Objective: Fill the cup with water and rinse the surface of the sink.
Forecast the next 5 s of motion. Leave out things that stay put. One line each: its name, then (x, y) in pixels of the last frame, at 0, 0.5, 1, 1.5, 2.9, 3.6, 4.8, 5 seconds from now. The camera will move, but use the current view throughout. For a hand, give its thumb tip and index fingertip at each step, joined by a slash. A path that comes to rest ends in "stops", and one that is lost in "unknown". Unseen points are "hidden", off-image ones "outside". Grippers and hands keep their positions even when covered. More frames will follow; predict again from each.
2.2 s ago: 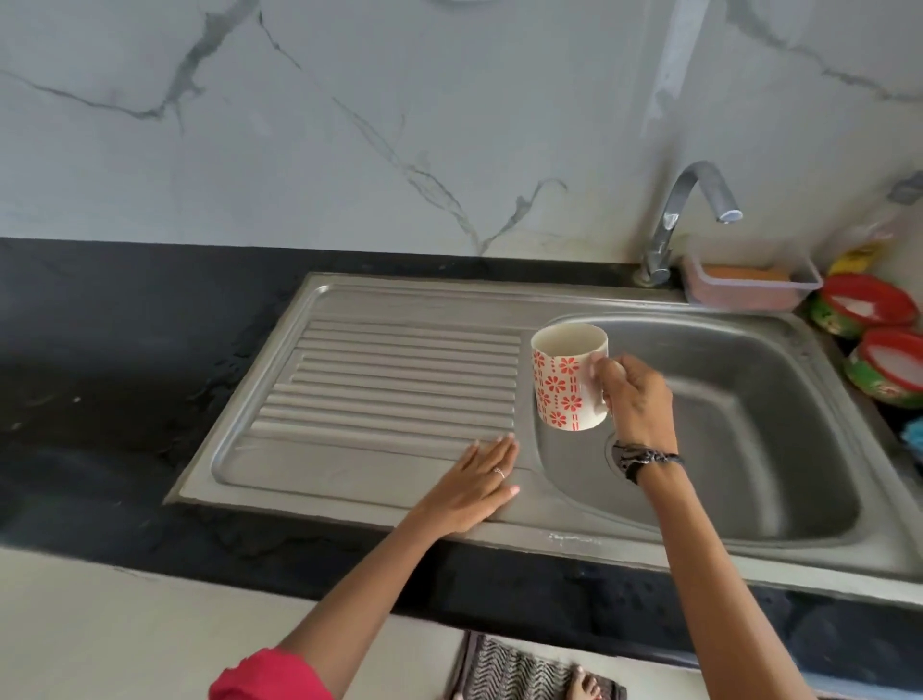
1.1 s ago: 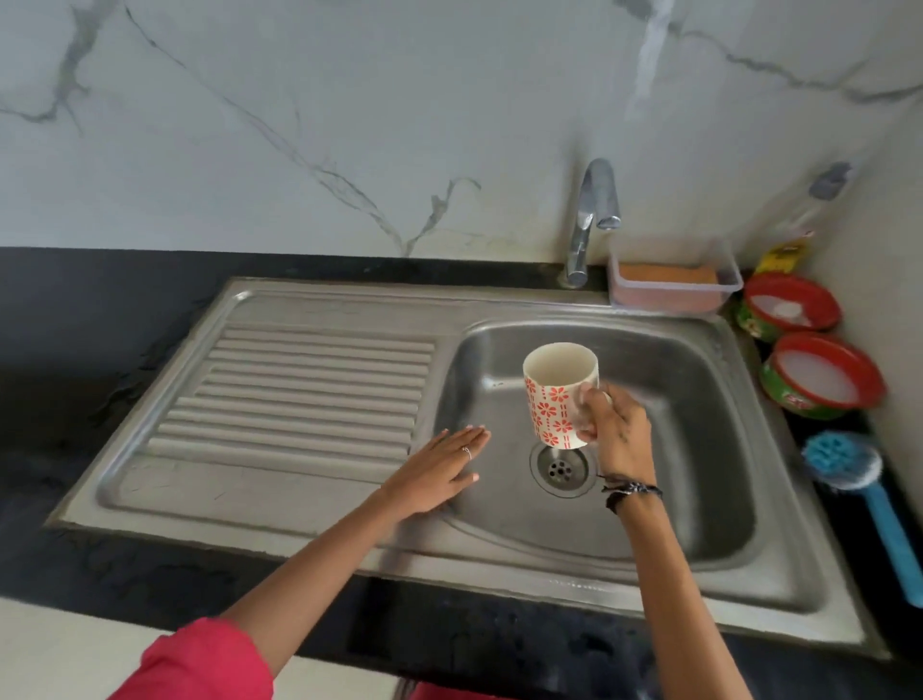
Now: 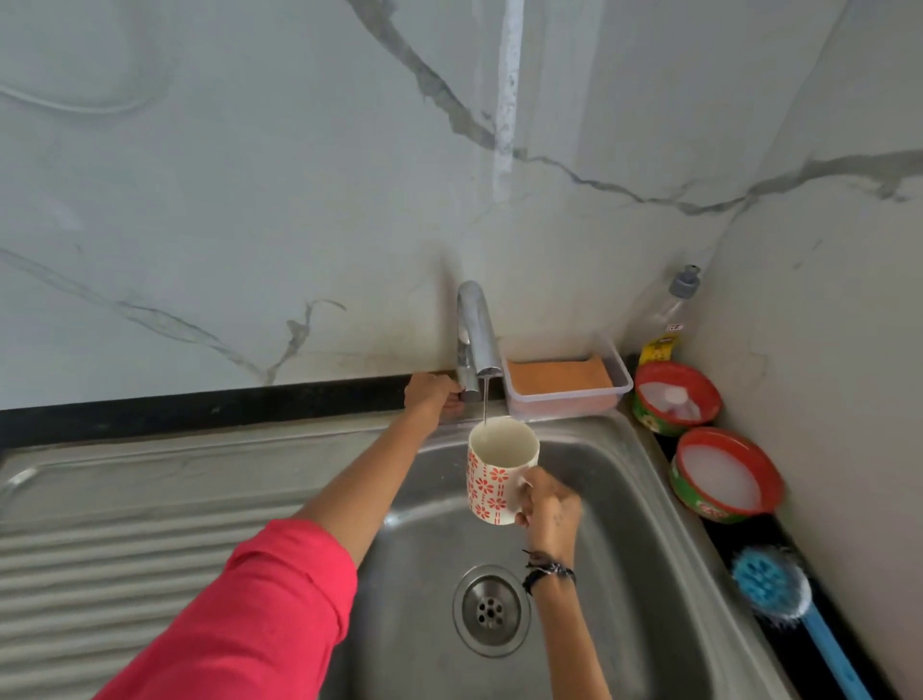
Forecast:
white mug with red flower pattern: (502, 471) (491, 460) (479, 468) (479, 468) (490, 445) (482, 447) stops
right hand: (525, 472)/(528, 497) (511, 471)/(514, 492) (499, 475)/(505, 498) (498, 465)/(498, 496) (508, 448)/(499, 476) (498, 445)/(491, 478) (500, 454)/(496, 484) (501, 454)/(492, 484)

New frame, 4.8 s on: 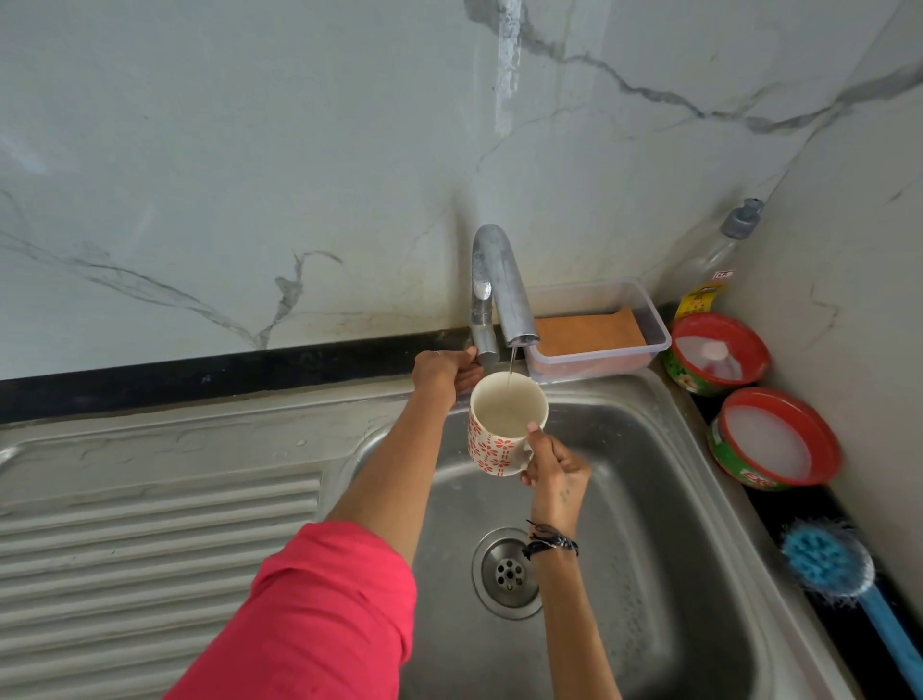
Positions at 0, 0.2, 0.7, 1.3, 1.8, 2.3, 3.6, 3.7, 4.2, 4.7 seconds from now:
white mug with red flower pattern: (506, 424) (507, 426) (506, 428) (507, 436) (504, 453) (507, 449) (508, 431) (510, 431) (507, 436) (514, 441)
right hand: (526, 425)/(522, 459) (528, 427)/(518, 460) (529, 430)/(518, 462) (528, 438)/(522, 472) (524, 453)/(525, 491) (528, 453)/(523, 483) (529, 437)/(523, 472) (529, 439)/(522, 472) (530, 445)/(527, 485) (537, 450)/(523, 477)

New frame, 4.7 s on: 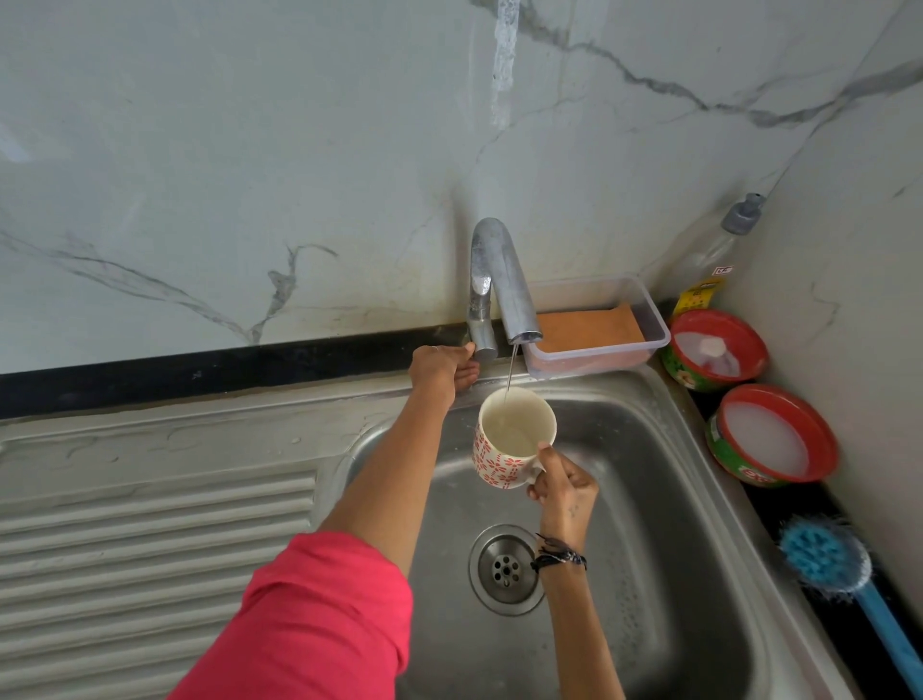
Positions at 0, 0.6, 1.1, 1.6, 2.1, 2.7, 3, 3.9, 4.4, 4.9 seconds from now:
right hand: (536, 447)/(522, 475) (536, 453)/(522, 478) (537, 444)/(528, 472) (534, 443)/(524, 470) (536, 438)/(530, 468) (538, 421)/(529, 462) (541, 418)/(536, 470) (536, 430)/(537, 472) stops

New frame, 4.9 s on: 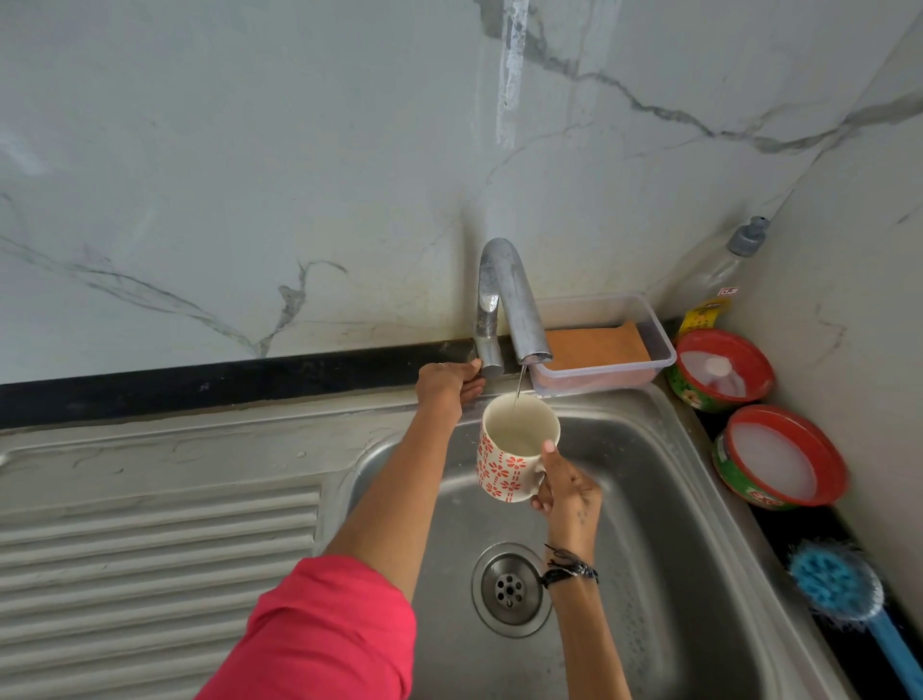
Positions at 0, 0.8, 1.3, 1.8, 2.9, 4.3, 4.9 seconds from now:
white mug with red flower pattern: (518, 447) (517, 452) (513, 454) (510, 454) (512, 448) (527, 395) (521, 442)
right hand: (541, 443)/(541, 488) (542, 449)/(537, 484) (539, 450)/(538, 490) (532, 452)/(525, 489) (529, 446)/(531, 484) (561, 385)/(572, 425) (559, 442)/(566, 504)

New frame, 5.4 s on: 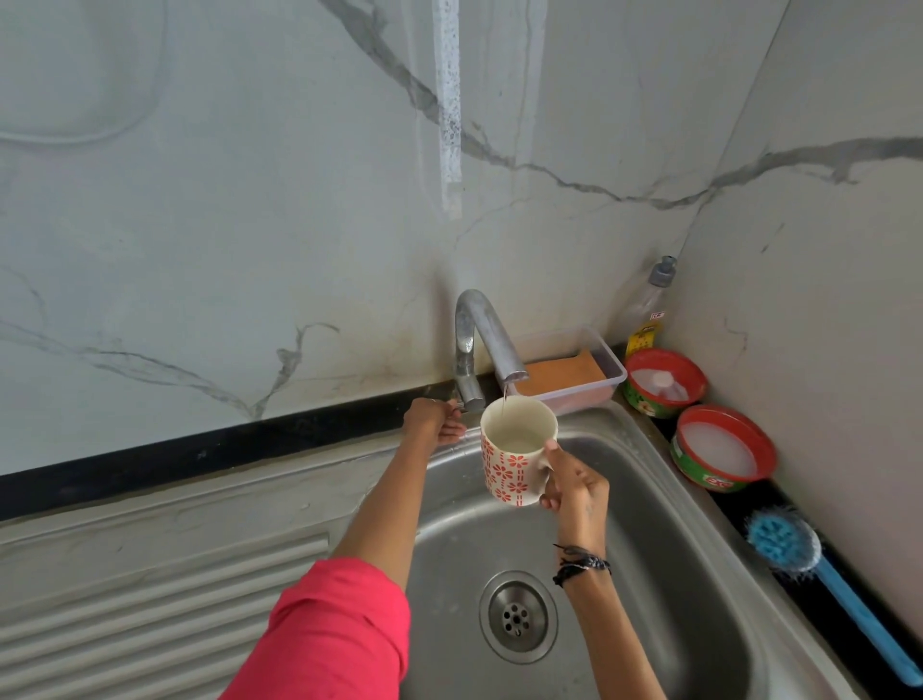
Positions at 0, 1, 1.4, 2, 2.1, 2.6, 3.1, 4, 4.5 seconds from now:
white mug with red flower pattern: (518, 450) (505, 461) (506, 466) (516, 467) (517, 473) (450, 496) (418, 476) (504, 458) (528, 464)
left hand: (454, 405)/(461, 419) (454, 401)/(459, 421) (452, 406)/(452, 414) (475, 374)/(466, 383) (478, 388)/(466, 403) (345, 518)/(283, 491) (377, 536)/(364, 482) (442, 481)/(473, 442) (465, 518)/(473, 450)
right hand: (549, 446)/(562, 493) (534, 455)/(546, 505) (535, 459)/(547, 509) (540, 462)/(544, 496) (540, 469)/(546, 506) (451, 492)/(449, 493) (413, 453)/(420, 457) (504, 442)/(508, 454) (519, 430)/(523, 446)

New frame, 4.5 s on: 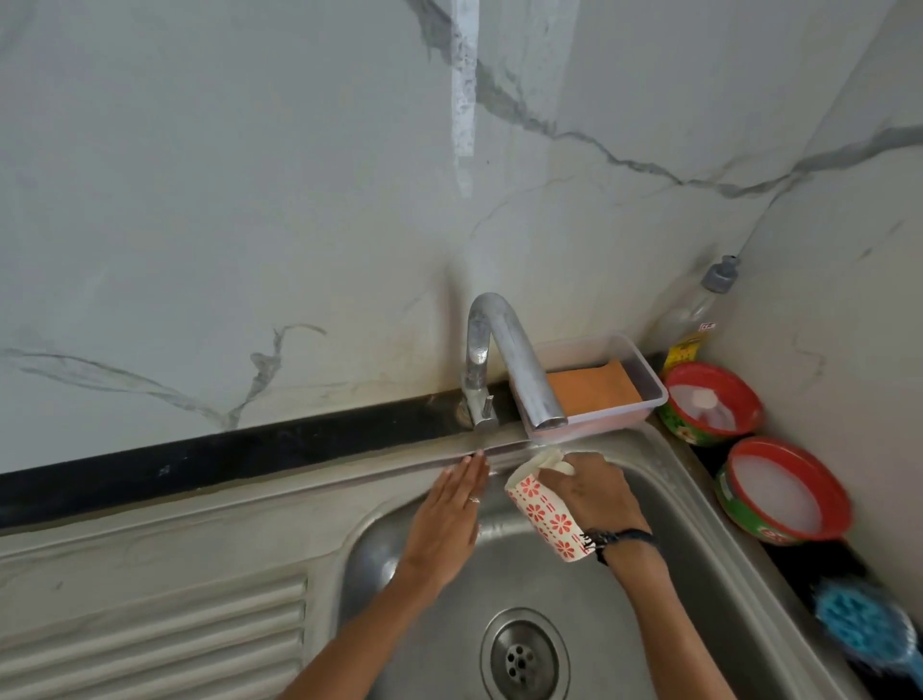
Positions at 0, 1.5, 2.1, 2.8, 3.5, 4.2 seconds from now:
white mug with red flower pattern: (551, 505) (600, 487) (615, 472) (666, 571) (715, 571) outside
clear plastic tub with orange cloth: (591, 391) (586, 363) (579, 364) (585, 390) stops
left hand: (470, 551)/(482, 474) (543, 402)/(531, 395) (546, 408)/(517, 397) (559, 427)/(548, 402) (611, 487)/(660, 446) (729, 612)/(756, 561)
right hand: (542, 463)/(544, 480) (605, 443)/(605, 466) (630, 431)/(623, 444) (693, 536)/(677, 547) (760, 550)/(744, 556) (903, 690)/outside

